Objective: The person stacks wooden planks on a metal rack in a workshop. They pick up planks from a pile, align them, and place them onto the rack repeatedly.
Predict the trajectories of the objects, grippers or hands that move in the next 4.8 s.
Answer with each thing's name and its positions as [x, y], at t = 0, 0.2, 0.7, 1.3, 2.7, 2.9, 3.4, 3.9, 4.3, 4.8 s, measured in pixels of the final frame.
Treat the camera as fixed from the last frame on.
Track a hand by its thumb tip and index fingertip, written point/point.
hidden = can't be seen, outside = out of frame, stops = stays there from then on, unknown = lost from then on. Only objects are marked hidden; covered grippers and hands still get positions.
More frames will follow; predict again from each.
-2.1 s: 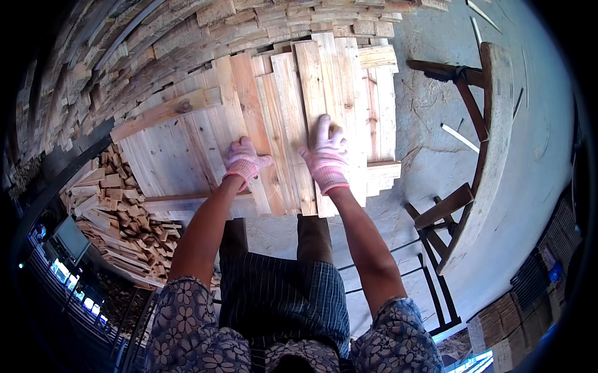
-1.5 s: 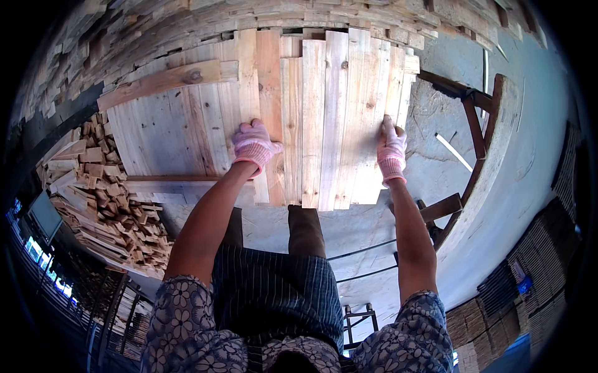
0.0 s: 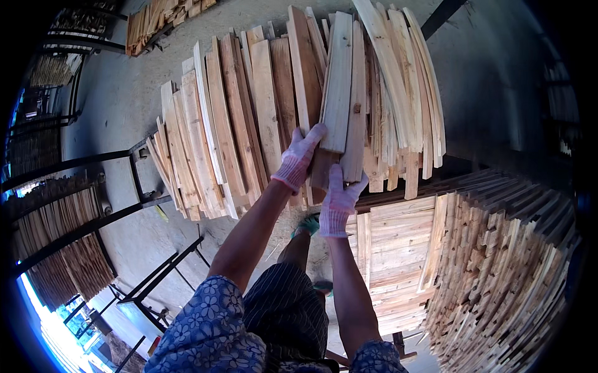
bundle of wooden planks: [335, 103] [330, 155] [336, 192] [401, 273] [394, 251] [390, 261] [394, 265] [391, 270] [395, 263] [394, 266]
narrow wooden plank: hidden hidden hidden hidden hidden hidden [416, 306] [383, 337] [388, 342] [387, 337]
left hand: [319, 127]/[307, 130] [302, 197]/[298, 188] [330, 253]/[311, 229] [372, 285]/[378, 262] [384, 267]/[386, 237] [378, 277]/[388, 244] [380, 275]/[383, 243] [362, 284]/[386, 273] [366, 275]/[387, 269] [369, 279]/[388, 272]
right hand: [336, 167]/[353, 165] [307, 270]/[328, 237] [344, 229]/[353, 210] [382, 281]/[381, 286] [375, 329]/[379, 329] [378, 324]/[385, 330] [385, 277]/[398, 277] [358, 330]/[370, 333] [376, 335]/[382, 337] [372, 333]/[379, 332]

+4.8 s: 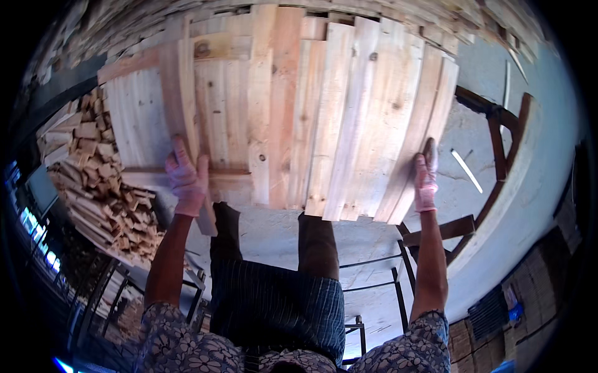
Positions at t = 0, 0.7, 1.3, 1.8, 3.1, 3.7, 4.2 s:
bundle of wooden planks: [184, 117] [159, 132] [161, 125] [157, 111] [298, 248] [313, 237] [318, 228]
narrow wooden plank: [433, 140] [337, 165] stops
tan wooden plank: hidden [188, 128] [289, 136] [350, 68] [362, 57] [366, 52] [366, 52]
left hand: [203, 159]/[175, 138] [175, 155]/[152, 139] [175, 144]/[164, 119] [211, 51]/[229, 21] [303, 246]/[307, 241] [318, 238]/[322, 230] [331, 231]/[338, 223]
right hand: [421, 156]/[432, 140] [231, 140]/[244, 108] [303, 173]/[297, 125] [361, 87]/[332, 66] [358, 63]/[325, 47] [401, 103]/[391, 75] [418, 152]/[436, 136]

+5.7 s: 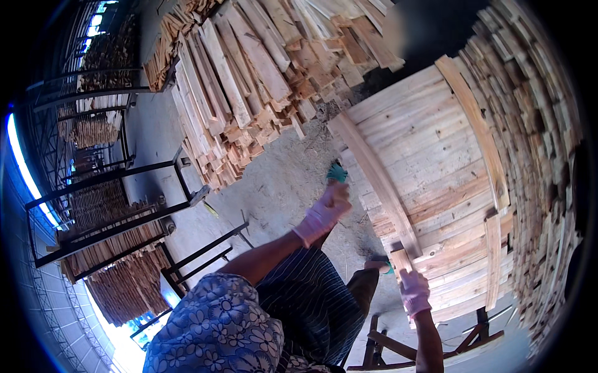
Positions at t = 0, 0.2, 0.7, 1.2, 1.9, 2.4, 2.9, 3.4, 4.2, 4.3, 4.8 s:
bundle of wooden planks: [407, 284] hidden hidden hidden hidden hidden [416, 294] stops
bundle of mixed wooden planks: [245, 61] [245, 61] [226, 57] [220, 65] [233, 110] [245, 127] [399, 147] [445, 174] [458, 139] stops
pale wooden plank: hidden hidden hidden hidden hidden hidden hidden [423, 151] [410, 95] [411, 92] [405, 95]
brown wooden plank: hidden hidden hidden hidden hidden hidden hidden [450, 214] [444, 181] [431, 143] [408, 111]
left hand: [349, 207]/[344, 185] [243, 104]/[223, 94] [245, 96]/[218, 95] [233, 110]/[220, 97] [233, 166]/[227, 167] [225, 171]/[247, 166] [366, 180]/[368, 160] [405, 182]/[401, 160] [372, 131]/[383, 98] [379, 125]/[388, 94] [375, 114]/[376, 95]
right hand: [400, 284]/[403, 276] [344, 185]/[343, 169] [257, 102]/[290, 77] [258, 100]/[276, 98] [293, 169]/[309, 160] [293, 148]/[295, 143] [418, 215]/[418, 206] [442, 216]/[448, 222] [408, 196]/[449, 202] [404, 150]/[438, 163] [387, 106]/[422, 128]

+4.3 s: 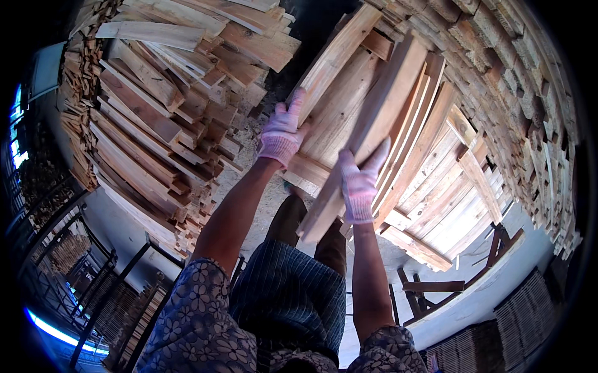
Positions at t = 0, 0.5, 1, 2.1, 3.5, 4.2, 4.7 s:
bundle of mixed wooden planks: [411, 140] [411, 140] [398, 145] [436, 187] [401, 162] hidden hidden
pale wooden plank: [322, 75] [317, 79] [301, 103] [301, 103] [314, 80] [309, 92] [309, 92]
brown wooden plank: [369, 131] [328, 101] [327, 106] stops
pale plank with dark knots: [378, 124] [378, 124] [378, 132] [347, 124] stops
cream wooden plank: hidden hidden hidden [389, 164] [363, 130] stops
bundle of light wooden planks: hidden hidden hidden hidden hidden [166, 18] [183, 17]
left hand: [305, 127]/[299, 91] [295, 118]/[287, 95] [385, 161]/[371, 123] [397, 173]/[394, 139] [308, 88]/[293, 80] [191, 51]/[172, 45] [202, 22]/[170, 39]
right hand: [343, 152]/[385, 139] [303, 106]/[351, 107] [391, 162]/[422, 153] [418, 187]/[448, 188] [395, 162]/[422, 156] [324, 47]/[333, 37] outside

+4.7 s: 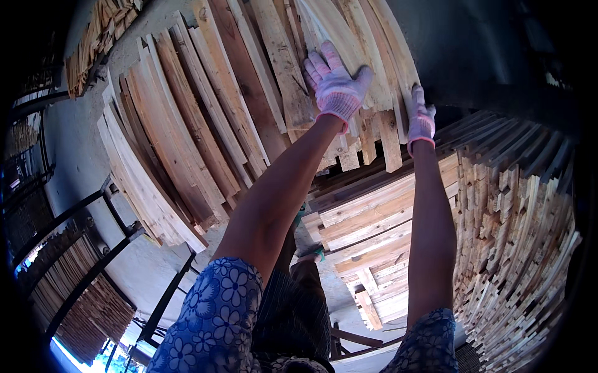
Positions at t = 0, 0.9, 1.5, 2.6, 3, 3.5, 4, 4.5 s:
bundle of light wooden planks: [364, 51] [346, 57] [318, 154] [414, 286] [410, 295] [418, 295] stops
cream wooden plank: hidden hidden [286, 103] [419, 265] [411, 251] stops
short pinkish wooden plank: hidden hidden hidden hidden [406, 312] [405, 272] [397, 260] [394, 260]
left hand: [369, 72]/[320, 45] [363, 95]/[318, 78] [284, 231]/[255, 187] [375, 289]/[378, 280] [359, 267]/[370, 251] [361, 261]/[379, 244] [359, 261]/[376, 246] [359, 240]/[368, 227]
right hand: [415, 86]/[424, 100] [381, 107]/[371, 109] [344, 191]/[328, 177] [401, 303]/[402, 302] [398, 308]/[395, 311] [391, 264]/[402, 270] [379, 255]/[396, 250] [381, 253]/[396, 250]

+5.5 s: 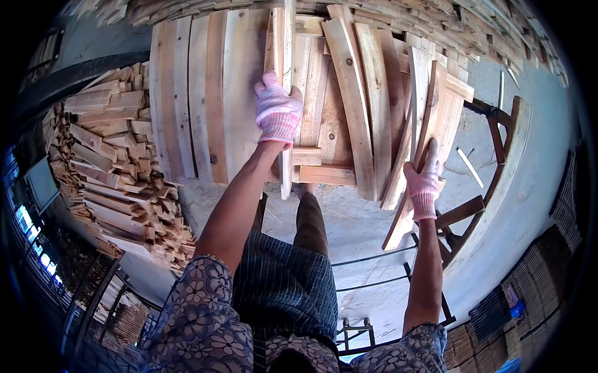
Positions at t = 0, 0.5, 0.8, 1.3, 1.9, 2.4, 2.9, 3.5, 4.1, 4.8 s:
bundle of light wooden planks: [378, 112] [378, 112] [378, 112] [378, 112] [385, 112] [373, 111] [399, 99] [352, 95] [347, 94] [364, 111]
short pinkish wooden plank: [274, 103] [253, 104] stops
pinkish plank with a knot: [288, 93] [276, 96] [273, 100] stops
knotty reddish wooden plank: [425, 154] [325, 93] [315, 92] [308, 95] [296, 101] stops
pale plank with a knot: [353, 107] [353, 107] [353, 107] [353, 107] [358, 105] [349, 113] [327, 101] stops
left hand: [302, 92]/[275, 72] [288, 97]/[282, 76] [184, 103]/[167, 93] [171, 105]/[164, 108] [366, 112]/[346, 95] [350, 123]/[327, 98] [336, 107]/[340, 86] [290, 128]/[283, 100] [297, 148]/[295, 113] [301, 143]/[294, 114]
right hand: [408, 166]/[433, 143] [317, 119]/[342, 91] [314, 114]/[331, 90] [303, 118]/[320, 94] [406, 135]/[429, 135] [384, 120]/[412, 107] [390, 129]/[412, 105] [356, 91]/[373, 89] [342, 86]/[368, 78] [367, 92]/[373, 76]

